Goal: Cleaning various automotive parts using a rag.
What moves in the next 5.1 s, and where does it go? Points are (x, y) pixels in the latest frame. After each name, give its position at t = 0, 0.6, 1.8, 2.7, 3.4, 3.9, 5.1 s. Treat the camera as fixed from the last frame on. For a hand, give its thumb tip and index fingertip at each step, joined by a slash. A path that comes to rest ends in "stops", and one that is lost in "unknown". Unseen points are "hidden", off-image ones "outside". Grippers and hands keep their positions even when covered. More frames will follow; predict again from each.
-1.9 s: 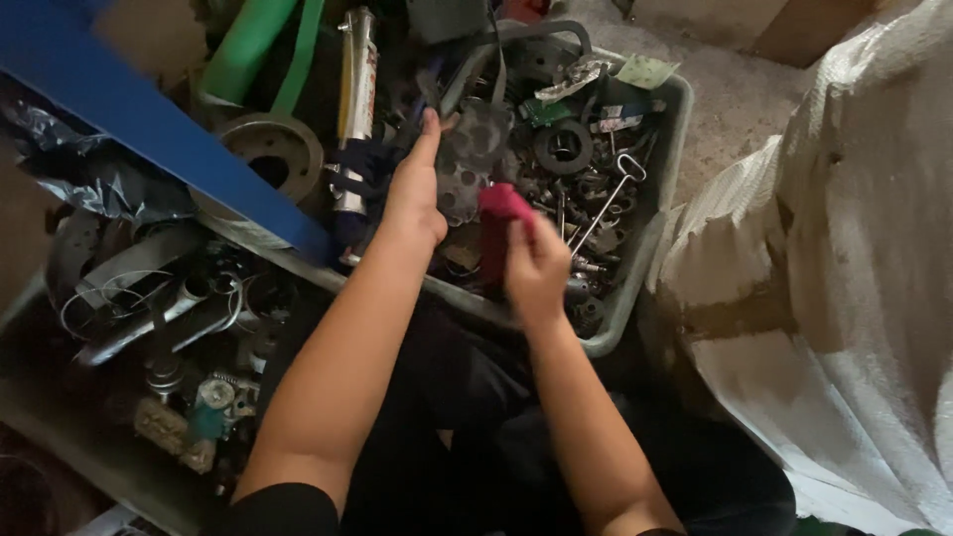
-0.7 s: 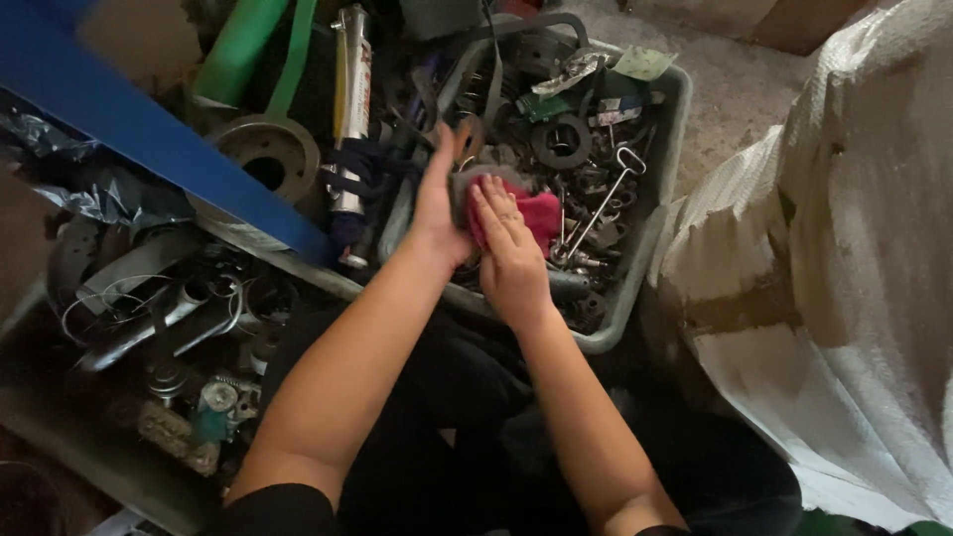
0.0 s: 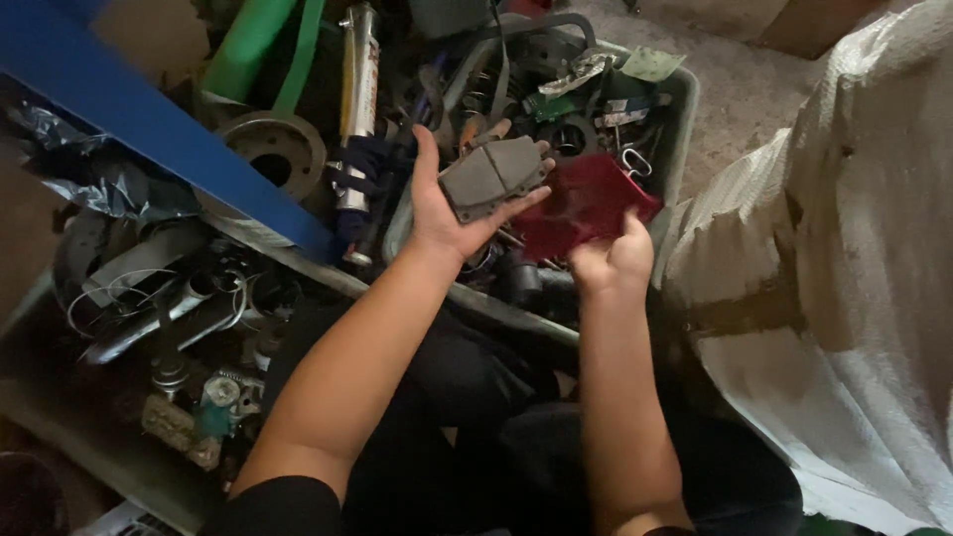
red rag: (584, 203) (510, 198) (530, 183) (478, 194) (516, 185) (501, 183) (566, 192)
gray brake pad: (493, 174) (519, 173) (497, 200) (501, 167) (477, 199) (467, 192) (481, 182)
left hand: (410, 126)/(507, 123) (432, 141)/(500, 131) (450, 148)/(524, 151) (407, 139)/(494, 139) (419, 145)/(514, 143) (413, 141)/(509, 139) (402, 139)/(492, 130)
right hand: (625, 200)/(602, 175) (501, 238)/(497, 195) (524, 215)/(523, 184) (475, 242)/(470, 204) (504, 222)/(509, 193) (486, 237)/(484, 203) (601, 188)/(587, 170)

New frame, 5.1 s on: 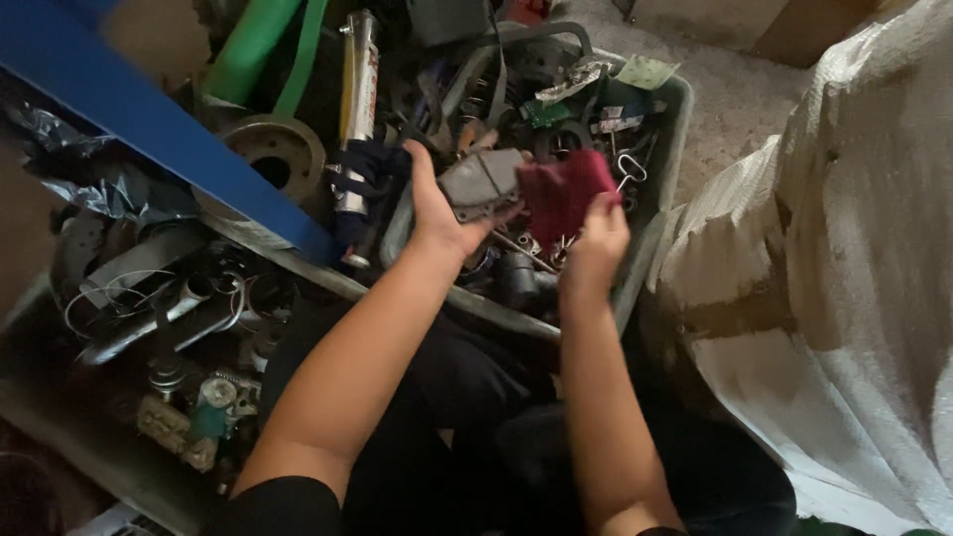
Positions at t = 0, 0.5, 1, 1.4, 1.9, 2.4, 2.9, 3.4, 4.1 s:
red rag: (566, 194) (573, 183) (572, 190) (575, 196) (544, 177) (510, 193) (512, 190) (499, 204) (511, 209)
gray brake pad: (482, 183) (473, 169) (474, 168) (477, 172) (488, 186) (476, 201) (482, 208) (473, 184) (479, 184)
left hand: (404, 140)/(493, 131) (383, 130)/(475, 120) (385, 130)/(479, 121) (392, 132)/(484, 121) (414, 138)/(508, 134) (424, 144)/(513, 148) (428, 148)/(512, 153) (405, 144)/(485, 144) (399, 139)/(483, 140)
right hand: (601, 190)/(587, 172) (626, 187)/(591, 164) (604, 189)/(593, 164) (611, 205)/(598, 175) (544, 211)/(539, 196) (499, 232)/(498, 220) (517, 223)/(508, 208) (515, 239)/(494, 217) (529, 233)/(510, 212)

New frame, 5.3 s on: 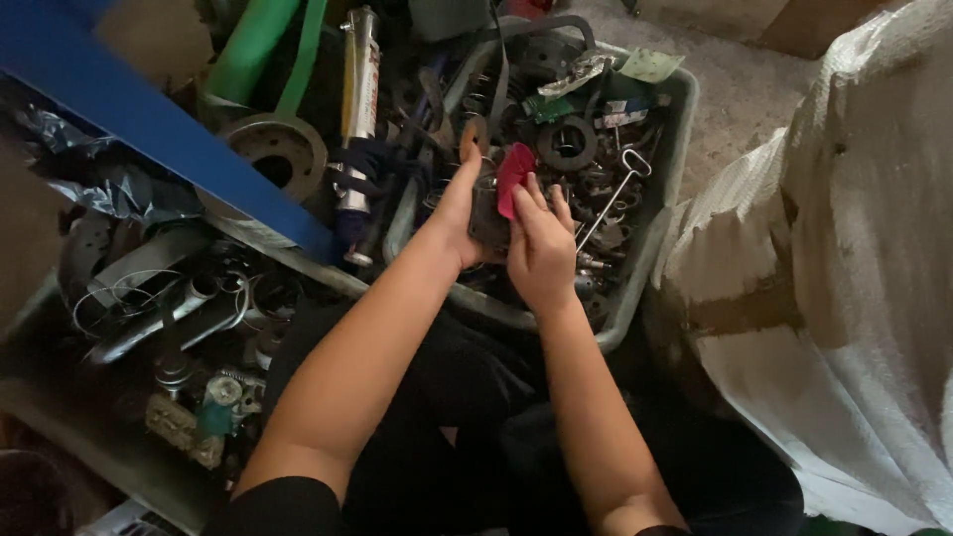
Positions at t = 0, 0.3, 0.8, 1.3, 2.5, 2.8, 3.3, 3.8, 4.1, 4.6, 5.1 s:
red rag: (514, 177) (530, 185) (531, 187) (558, 187) (570, 179) (523, 196) (519, 188) (502, 192) (532, 195) (543, 187) (524, 194)
gray brake pad: (490, 213) (493, 215) (498, 221) (513, 224) (488, 197) (481, 199) (478, 205) (460, 195) (469, 191) (491, 209) (483, 207)
left hand: (468, 144)/(532, 168) (465, 145)/(534, 181) (470, 150)/(537, 191) (474, 146)/(537, 195) (423, 139)/(507, 164) (421, 140)/(509, 164) (433, 136)/(511, 162) (406, 130)/(500, 154) (405, 130)/(498, 155) (448, 140)/(523, 177) (443, 139)/(517, 169)
right hand: (520, 215)/(517, 189) (532, 217)/(527, 206) (543, 209)/(537, 185) (569, 199)/(559, 180) (553, 228)/(550, 224) (532, 228)/(520, 204) (524, 232)/(514, 209) (517, 234)/(510, 218) (536, 227)/(523, 202) (532, 203)/(531, 186) (519, 222)/(513, 207)

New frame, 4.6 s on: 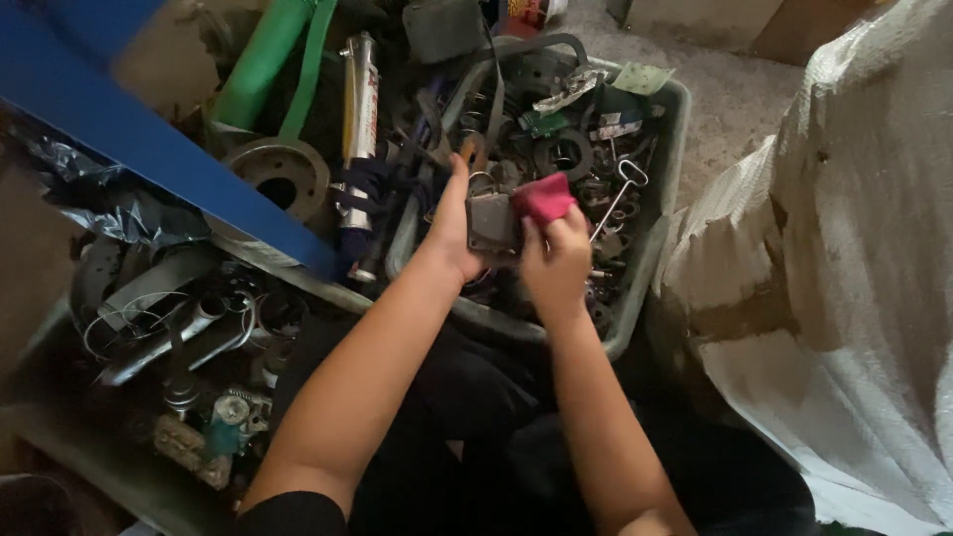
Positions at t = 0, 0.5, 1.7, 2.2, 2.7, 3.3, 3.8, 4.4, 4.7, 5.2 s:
red rag: (543, 199) (526, 207) hidden (591, 259) (579, 231) (610, 207) (607, 215) (597, 222) (609, 211) (614, 206)
gray brake pad: (494, 222) (486, 221) (528, 227) (587, 224) hidden hidden hidden hidden hidden hidden
left hand: (451, 157)/(525, 191) (446, 156)/(519, 182) (473, 146)/(465, 137) (474, 149)/(471, 166) (489, 165)/(472, 175) (498, 183)/(484, 198) (493, 242)/(494, 234) (556, 249)/(552, 225) (581, 298)/(598, 268) (468, 215)/(457, 203)
right hand: (533, 215)/(532, 199) (521, 234)/(515, 220) (555, 228)/(534, 218) (620, 209)/(603, 213) (569, 240)/(576, 247) (664, 191)/(642, 189) (630, 212)/(629, 198) (616, 221)/(615, 204) (640, 206)/(633, 191) (654, 212)/(636, 193)

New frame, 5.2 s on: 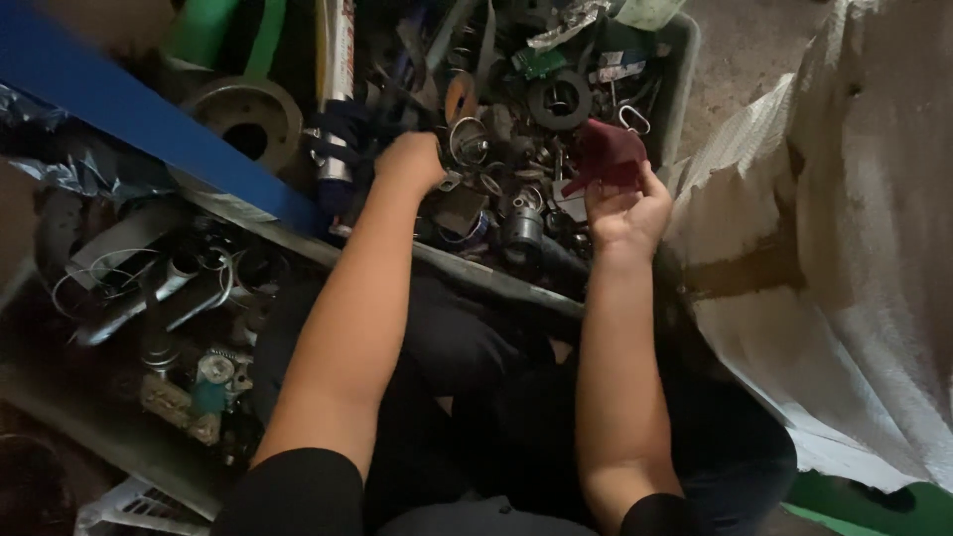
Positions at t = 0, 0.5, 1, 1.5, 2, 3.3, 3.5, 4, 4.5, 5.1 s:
red rag: (606, 156) (607, 154) (603, 147) (532, 180) (537, 178) (533, 177) (513, 182) (561, 167) (555, 167) (563, 176)
thin metal ring clamp: (440, 161) (457, 156) (476, 151) (498, 171) (496, 184) (501, 152) (492, 125) (516, 165) (520, 166) (509, 146)
left hand: (448, 169)/(437, 156) (436, 179)/(429, 154) (473, 142)/(469, 132) (498, 153)/(497, 147) (502, 167)/(500, 160) (494, 133)/(496, 128) (474, 112)/(474, 103) (512, 168)/(515, 151) (512, 162)/(516, 150) (501, 131)/(501, 121)
right hand: (648, 163)/(629, 143) (636, 155)/(620, 131) (636, 151)/(626, 135) (583, 170)/(544, 150) (566, 195)/(548, 170) (528, 173)/(542, 148) (521, 188)/(532, 161) (554, 177)/(566, 151) (540, 180)/(545, 157) (572, 160)/(569, 148)

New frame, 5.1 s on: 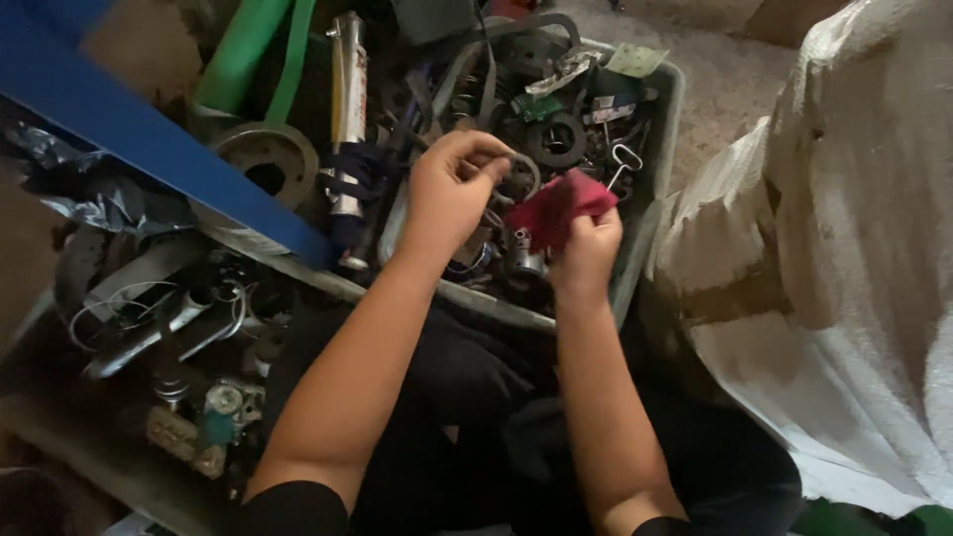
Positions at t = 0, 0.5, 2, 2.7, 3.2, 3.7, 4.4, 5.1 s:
red rag: (563, 205) (541, 227) (541, 203) (543, 210) (542, 215) (547, 206) (563, 199) (549, 207)
thin metal ring clamp: (515, 177) (524, 205) (525, 183) (527, 195) (554, 175) (545, 185) (543, 186) (560, 169)
left hand: (507, 164)/(507, 155) (515, 215)/(520, 194) (506, 178)/(500, 172) (499, 189)/(510, 187) (525, 162)/(520, 164) (524, 181)/(526, 167) (529, 178)/(542, 158) (532, 174)/(538, 147)
right hand: (571, 191)/(569, 180) (550, 238)/(530, 203) (535, 217)/(537, 180) (538, 218)/(539, 186) (550, 214)/(546, 189) (544, 212)/(547, 181) (542, 211)/(552, 197) (550, 203)/(556, 180)

